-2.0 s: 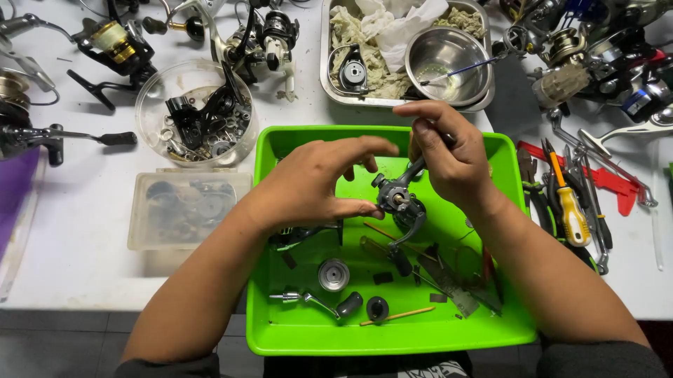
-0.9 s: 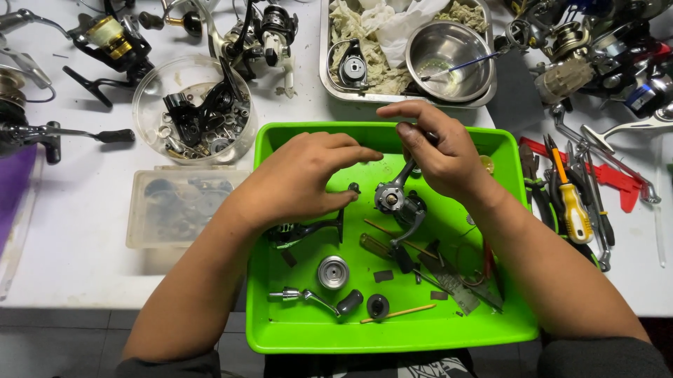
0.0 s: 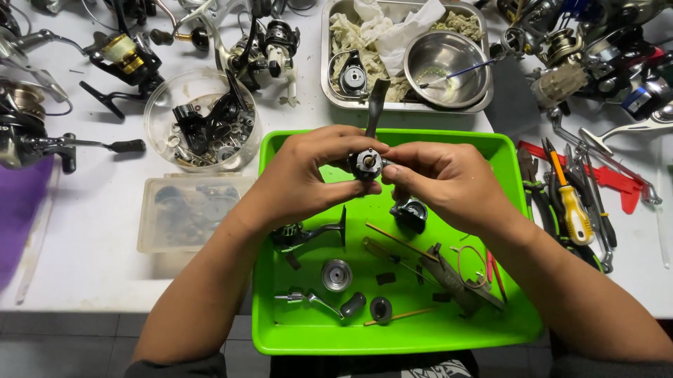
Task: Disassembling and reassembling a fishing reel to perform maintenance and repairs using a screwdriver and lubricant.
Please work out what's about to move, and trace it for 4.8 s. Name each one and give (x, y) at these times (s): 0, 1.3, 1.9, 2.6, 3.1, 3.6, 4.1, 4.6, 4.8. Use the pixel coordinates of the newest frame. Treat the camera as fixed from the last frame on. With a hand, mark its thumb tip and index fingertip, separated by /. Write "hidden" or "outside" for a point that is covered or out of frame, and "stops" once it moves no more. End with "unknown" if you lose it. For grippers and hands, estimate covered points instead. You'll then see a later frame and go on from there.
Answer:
dark fishing reel body: (368, 158) (372, 164) (386, 188) (383, 168) (367, 158) (360, 143) (348, 134) (370, 167) (367, 164)
dark reel crank handle: (403, 200) (394, 269) (395, 274) stops
left hand: (377, 189)/(385, 143) (374, 188)/(396, 151) (384, 213)/(402, 176) (384, 189)/(404, 161) (358, 155)/(380, 126) (366, 165)/(373, 129) (360, 157)/(360, 118) (367, 188)/(382, 162) (366, 185)/(380, 160)
right hand: (391, 173)/(380, 157) (401, 275)/(397, 253) (400, 187)/(400, 185) (418, 164)/(432, 102) (421, 142)/(414, 146) (427, 135)/(425, 102) (449, 177)/(456, 151) (424, 252)/(440, 264) (432, 259)/(445, 264)

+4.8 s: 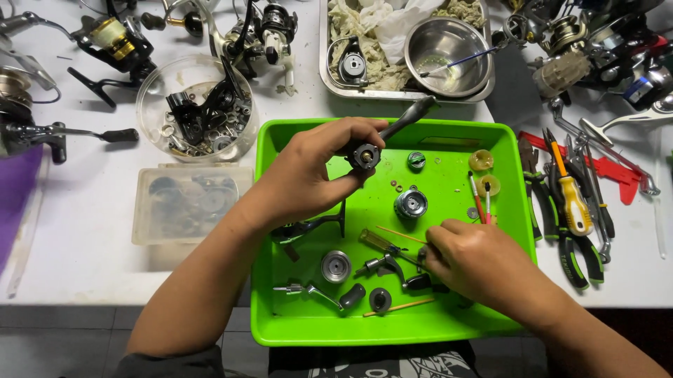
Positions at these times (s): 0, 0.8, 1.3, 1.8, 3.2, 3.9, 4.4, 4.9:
dark fishing reel body: (367, 152) (377, 186) (380, 193) (379, 184) (381, 178) (380, 176) (363, 157) (366, 161)
long wooden skewer: (405, 235) (418, 118) (402, 122) (448, 124) (408, 176) (397, 183) (433, 158) (494, 121)
small metal pinion gear: hidden hidden hidden (386, 188) (394, 179) (396, 180) (424, 173) (433, 161)
left hand: (366, 175)/(380, 148) (362, 206)/(395, 178) (365, 214)/(395, 186) (363, 208)/(389, 178) (373, 183)/(388, 166) (377, 175)/(385, 165) (353, 158)/(367, 138) (355, 174)/(370, 150)
right hand: (431, 250)/(444, 255) (418, 194)/(431, 185) (404, 199)/(409, 191) (440, 183)/(432, 179) (396, 179)/(400, 180) (399, 181)/(405, 175) (440, 175)/(444, 179) (449, 161)/(451, 175)

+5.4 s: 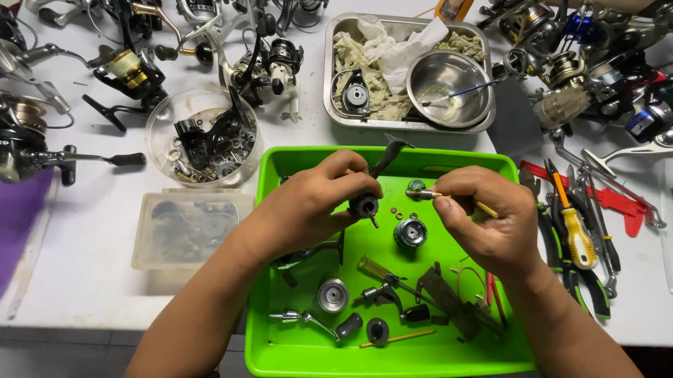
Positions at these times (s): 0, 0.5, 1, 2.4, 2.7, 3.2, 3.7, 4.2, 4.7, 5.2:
dark fishing reel body: (365, 202) (369, 222) (368, 222) (367, 217) (367, 218) (366, 216) (369, 205) (368, 194) stops
long wooden skewer: (484, 207) (499, 213) (486, 223) (415, 330) (401, 330) (386, 322) (396, 316) (401, 317) (401, 301) (400, 303)
small metal pinion gear: (425, 194) (427, 206) (417, 215) hidden hidden hidden hidden hidden hidden hidden
left hand: (347, 214)/(373, 192) (368, 232)/(383, 219) (357, 228)/(380, 215) (367, 223)/(378, 210) (366, 224)/(378, 211) (365, 226)/(374, 208) (363, 205)/(381, 198) (369, 204)/(383, 195) (359, 195)/(380, 186) (365, 205)/(381, 188)
right hand: (439, 197)/(435, 200) (441, 206)/(436, 198) (429, 215)/(422, 208) (393, 293)/(393, 285) (387, 287)/(389, 283) (383, 277)/(396, 276) (397, 276)/(396, 269) (399, 281)/(394, 267) (397, 270)/(396, 260) (399, 273)/(394, 259)

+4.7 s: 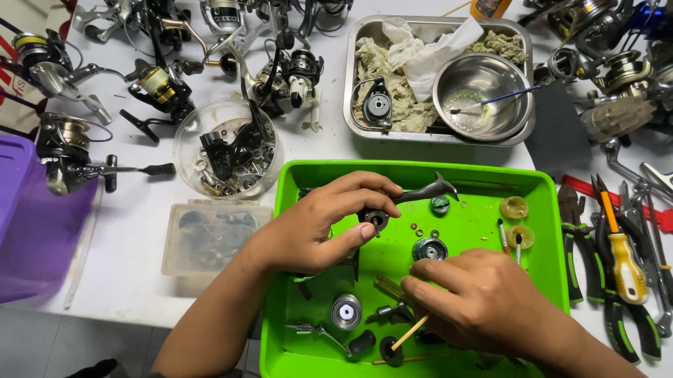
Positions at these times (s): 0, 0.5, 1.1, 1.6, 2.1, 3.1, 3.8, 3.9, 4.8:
dark fishing reel body: (375, 217) (377, 218) (375, 220) (348, 199) (336, 196) (326, 191) (316, 225) (314, 226) (328, 228)
long wooden skewer: (412, 331) (412, 332) (413, 311) (413, 301) (415, 300) (415, 302) (416, 295) stops
left hand: (369, 225)/(394, 214) (376, 235)/(394, 217) (381, 237)/(391, 219) (331, 203)/(366, 193) (319, 199)/(347, 197) (304, 188)/(335, 190) (308, 251)/(341, 226) (308, 258)/(341, 226) (331, 267)/(357, 227)
right hand: (411, 297)/(410, 287) (413, 299)/(409, 286) (416, 280)/(416, 276) (418, 276)/(416, 272) (422, 281)/(415, 274) (418, 283)/(414, 278) (420, 278)/(417, 271) stops

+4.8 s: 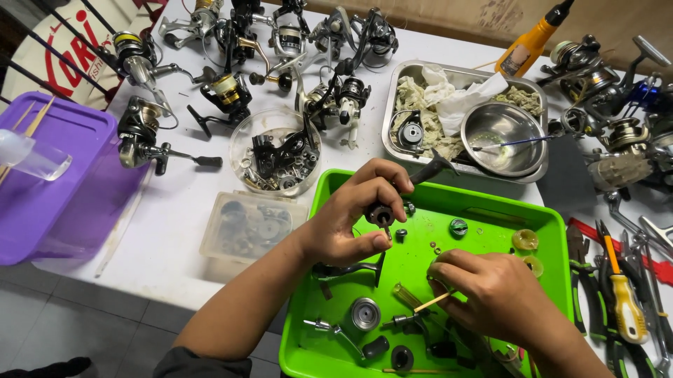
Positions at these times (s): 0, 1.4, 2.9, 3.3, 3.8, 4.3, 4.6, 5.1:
dark fishing reel body: (382, 213) (394, 231) (393, 226) (392, 226) (391, 226) (389, 221) (387, 213) (393, 200)
long wooden skewer: (434, 301) (428, 310) (427, 308) (427, 308) (427, 309) (427, 308) (440, 288) (514, 231)
left hand: (386, 241)/(402, 218) (395, 243)/(407, 249) (398, 233)/(407, 242) (396, 232)/(405, 245) (391, 232)/(406, 242) (387, 230)/(417, 225) (387, 223)/(411, 215) (386, 198)/(407, 192)
right hand: (438, 287)/(437, 279) (440, 302)/(435, 285) (432, 299)/(433, 285) (437, 299)/(434, 284) (435, 299)/(433, 285) (440, 301)/(433, 282) (434, 271)/(433, 265) (471, 242)/(461, 234)

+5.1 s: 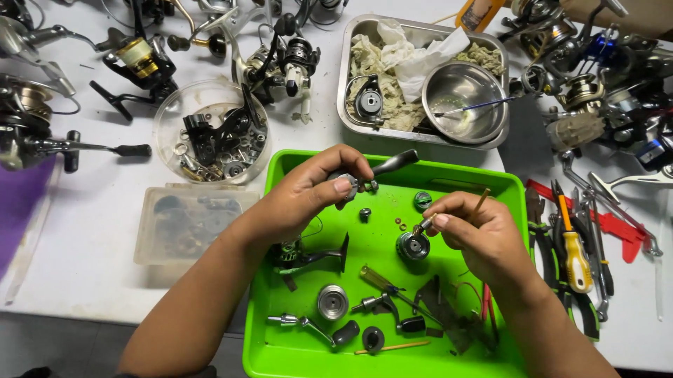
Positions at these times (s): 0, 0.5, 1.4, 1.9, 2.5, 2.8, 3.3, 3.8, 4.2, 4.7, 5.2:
dark fishing reel body: (352, 184) (355, 182) (351, 190) (335, 179) (325, 164) (325, 163) (340, 186) (347, 190) stops
long wooden skewer: (480, 203) (481, 199) (492, 197) (487, 242) (390, 267) (381, 263) (495, 210) (439, 241) (428, 245) (428, 248) (427, 250)
small metal pinion gear: (425, 225) (427, 223) (407, 180) (413, 228) (397, 250) (388, 261) (377, 276) stops
left hand: (344, 183)/(367, 173) (348, 165)/(368, 168) (349, 170)/(365, 191) (327, 155)/(347, 170) (305, 135)/(340, 146) (303, 129)/(340, 144) (322, 146)/(355, 169) (330, 152)/(362, 170) (335, 156)/(366, 176) stops
right hand: (437, 218)/(426, 210) (438, 218)/(428, 208) (425, 179)/(416, 166) (431, 225)/(424, 214) (399, 273)/(398, 256) (398, 268)/(400, 255) (467, 197)/(422, 199) (385, 223)/(388, 221) (376, 224)/(387, 229) stops

